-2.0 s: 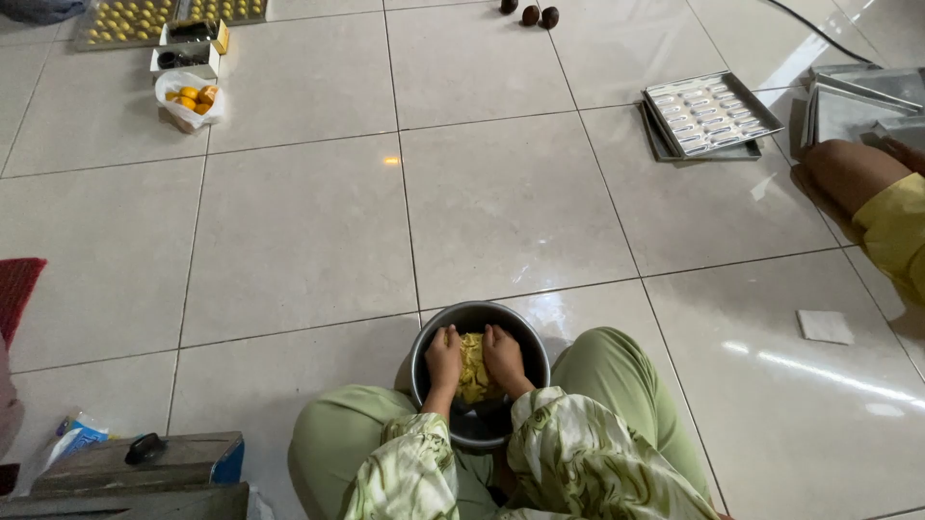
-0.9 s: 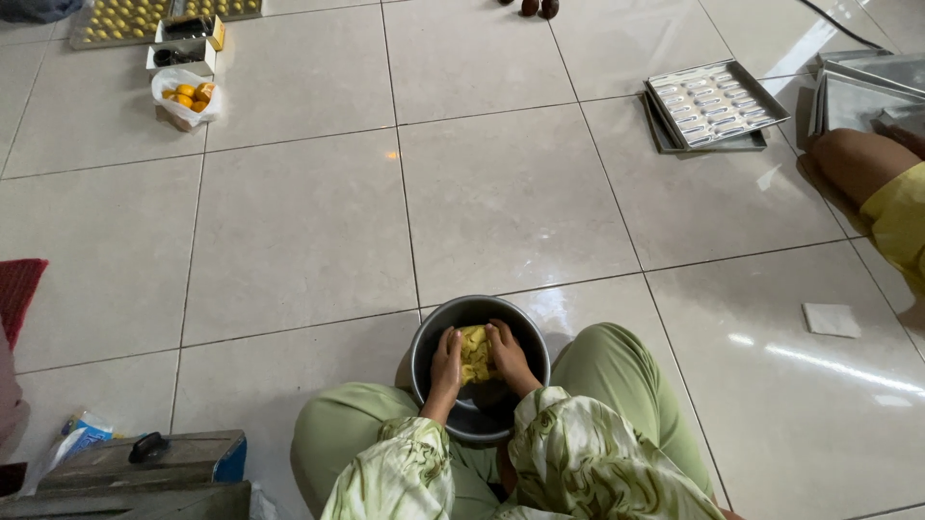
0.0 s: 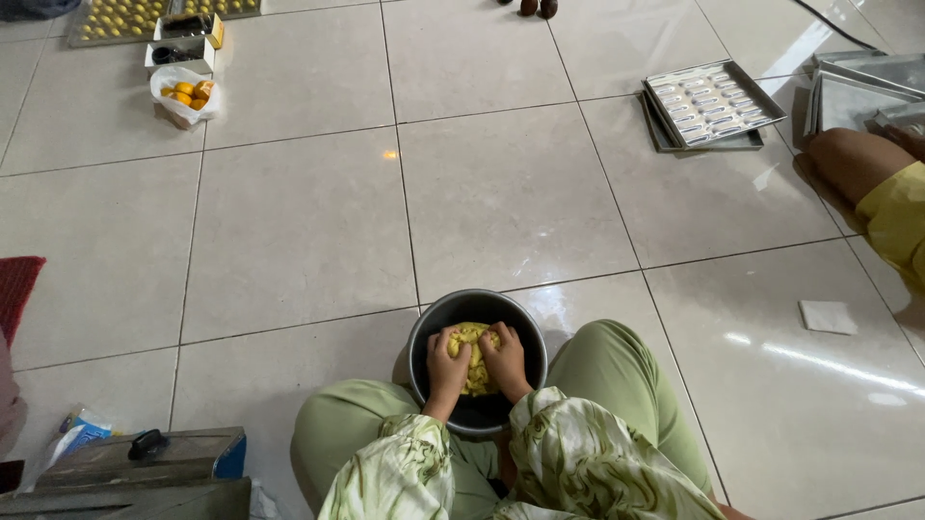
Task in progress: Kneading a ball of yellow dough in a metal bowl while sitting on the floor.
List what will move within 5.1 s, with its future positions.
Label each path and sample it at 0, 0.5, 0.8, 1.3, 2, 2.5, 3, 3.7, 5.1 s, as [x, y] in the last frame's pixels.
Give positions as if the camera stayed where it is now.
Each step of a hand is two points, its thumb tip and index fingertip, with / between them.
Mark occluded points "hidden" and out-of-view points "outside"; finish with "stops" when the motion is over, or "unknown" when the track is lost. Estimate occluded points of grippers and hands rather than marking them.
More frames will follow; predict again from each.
yellow dough ball: [474, 358] [475, 363] [475, 363] [474, 338] [481, 358] [476, 352] [477, 354] [470, 341] [475, 359]
left hand: [466, 344]/[460, 332] [467, 348]/[461, 340] [467, 345]/[465, 340] [463, 349]/[462, 340] [454, 340]/[453, 337] [430, 332]/[427, 311] stops
right hand: [485, 334]/[486, 334] [485, 335]/[487, 336] [487, 334]/[489, 338] [484, 335]/[490, 336] [458, 324]/[459, 319] [457, 371]/[462, 341] [466, 374]/[452, 337] [476, 367]/[469, 340] [444, 347]/[456, 338]

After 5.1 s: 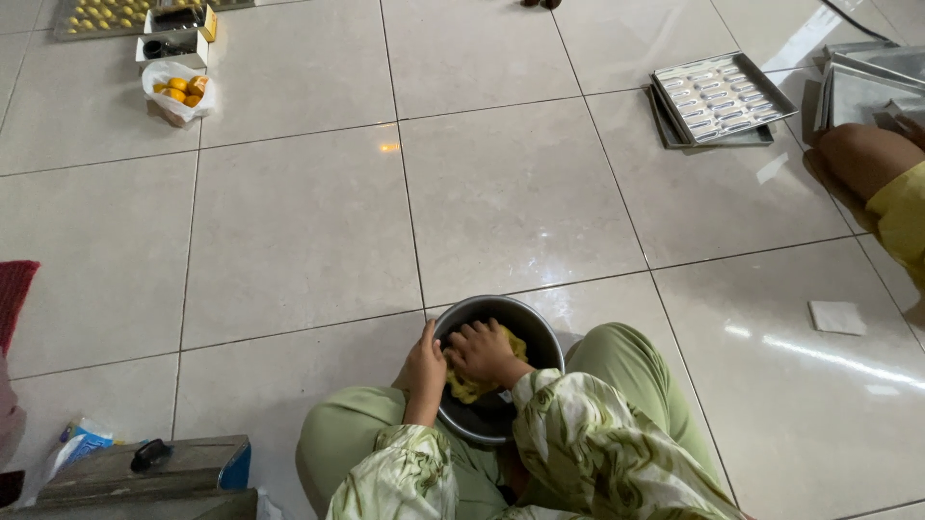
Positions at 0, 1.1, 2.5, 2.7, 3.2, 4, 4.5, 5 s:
right hand: [450, 353]/[462, 343] [481, 388]/[466, 351] [467, 397]/[462, 363] [456, 389]/[455, 350] [477, 400]/[460, 350] [482, 388]/[482, 330] [468, 396]/[468, 360] [486, 372]/[479, 347]

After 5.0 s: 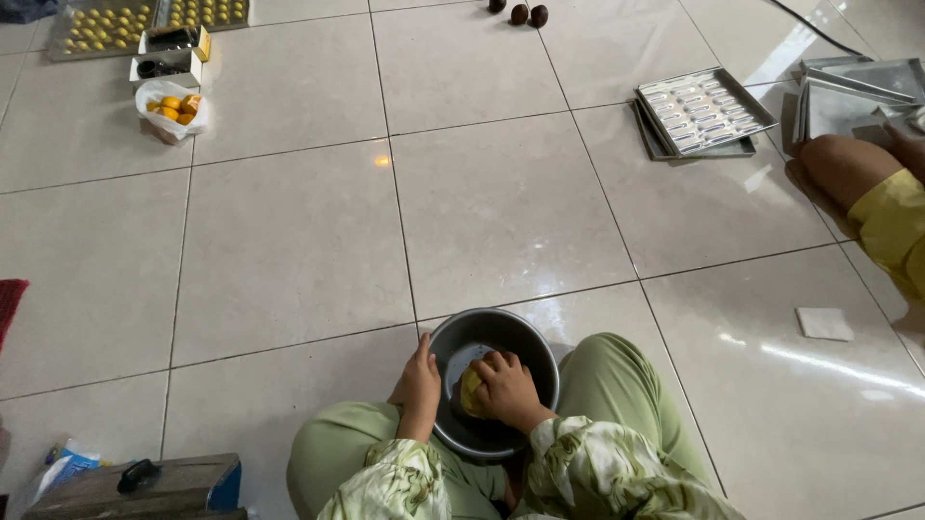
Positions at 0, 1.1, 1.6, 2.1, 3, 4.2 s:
right hand: [481, 387]/[473, 362] [471, 394]/[469, 363] [444, 372]/[458, 345] [462, 412]/[459, 375] [489, 403]/[498, 388] [458, 407]/[452, 370]

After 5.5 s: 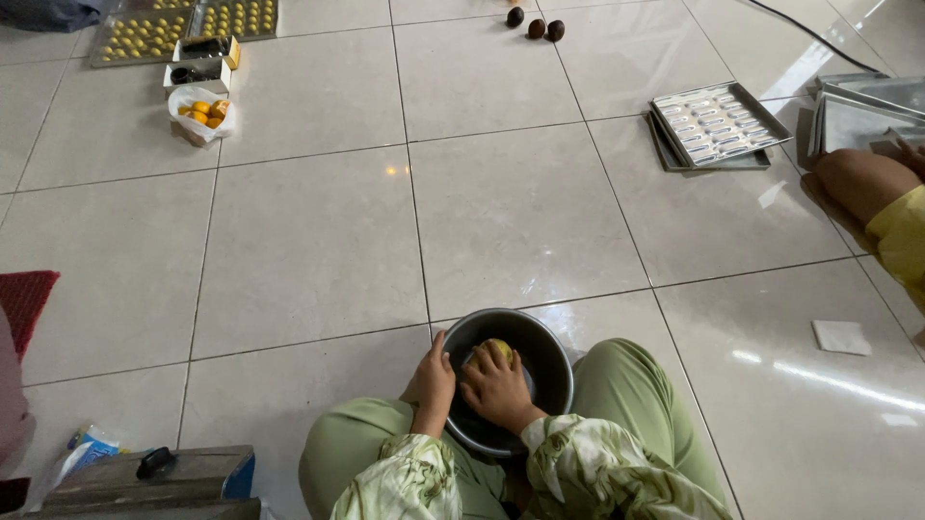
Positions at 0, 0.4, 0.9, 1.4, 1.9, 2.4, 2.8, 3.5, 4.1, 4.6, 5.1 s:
yellow dough ball: [488, 368] [488, 367] [486, 376] [487, 378] [493, 381] [482, 386] [482, 379] [481, 363] [476, 365] [483, 380] [483, 384]
right hand: [465, 388]/[466, 364] [469, 390]/[466, 368] [461, 408]/[466, 367] [483, 398]/[489, 372] [500, 402]/[510, 386] [463, 411]/[462, 374] [457, 387]/[464, 352] [483, 395]/[493, 367] [454, 383]/[463, 343] [481, 411]/[474, 365] [483, 416]/[477, 375]

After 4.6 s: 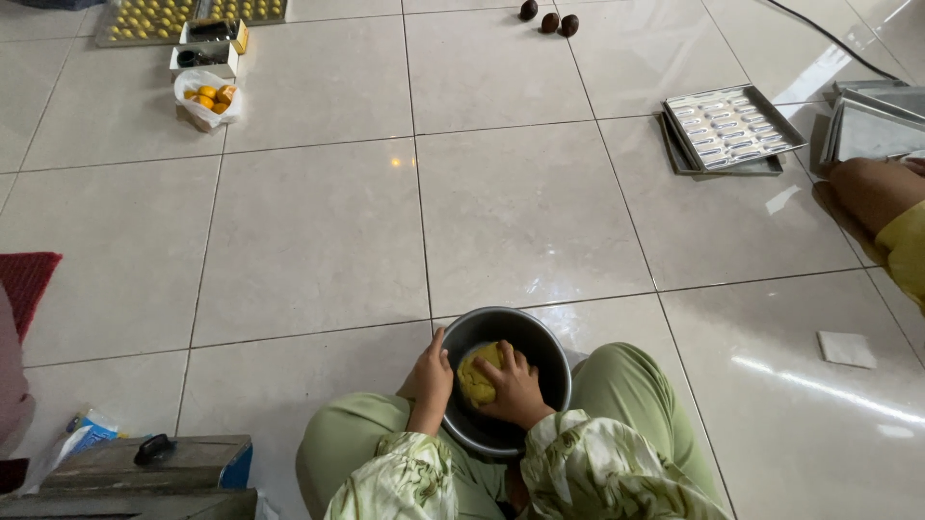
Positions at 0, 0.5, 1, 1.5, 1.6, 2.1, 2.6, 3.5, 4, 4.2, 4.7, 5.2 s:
right hand: [482, 405]/[476, 359] [484, 410]/[478, 369] [497, 413]/[499, 370] [458, 369]/[459, 334] [461, 374]/[461, 338] [470, 394]/[481, 347] [489, 417]/[481, 370] [476, 397]/[466, 347] [487, 412]/[473, 361] [477, 393]/[474, 348] [499, 407]/[481, 370] [466, 376]/[473, 338]

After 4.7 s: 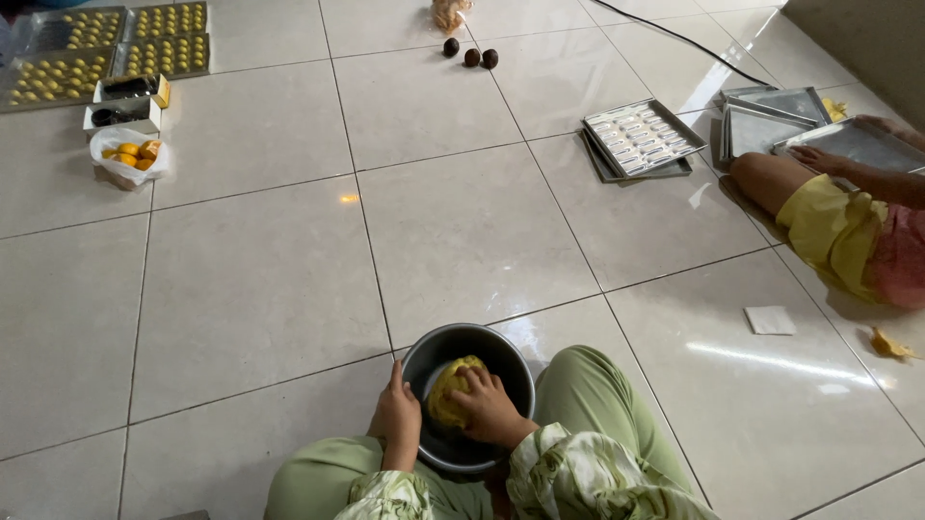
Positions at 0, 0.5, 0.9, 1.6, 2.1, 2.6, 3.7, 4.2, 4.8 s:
left hand: [406, 388]/[396, 361] [407, 389]/[400, 362] [406, 390]/[403, 361] [403, 387]/[396, 364] [404, 386]/[394, 364] [397, 391]/[389, 368] [447, 381]/[442, 356] [478, 369]/[469, 360] [490, 404]/[489, 369]
right hand: [468, 427]/[446, 393] [432, 402]/[435, 361] [445, 435]/[428, 391] [455, 420]/[456, 381] [442, 425]/[448, 381] [450, 442]/[436, 400] [469, 429]/[467, 414] [505, 365]/[501, 346] [505, 363]/[503, 345]

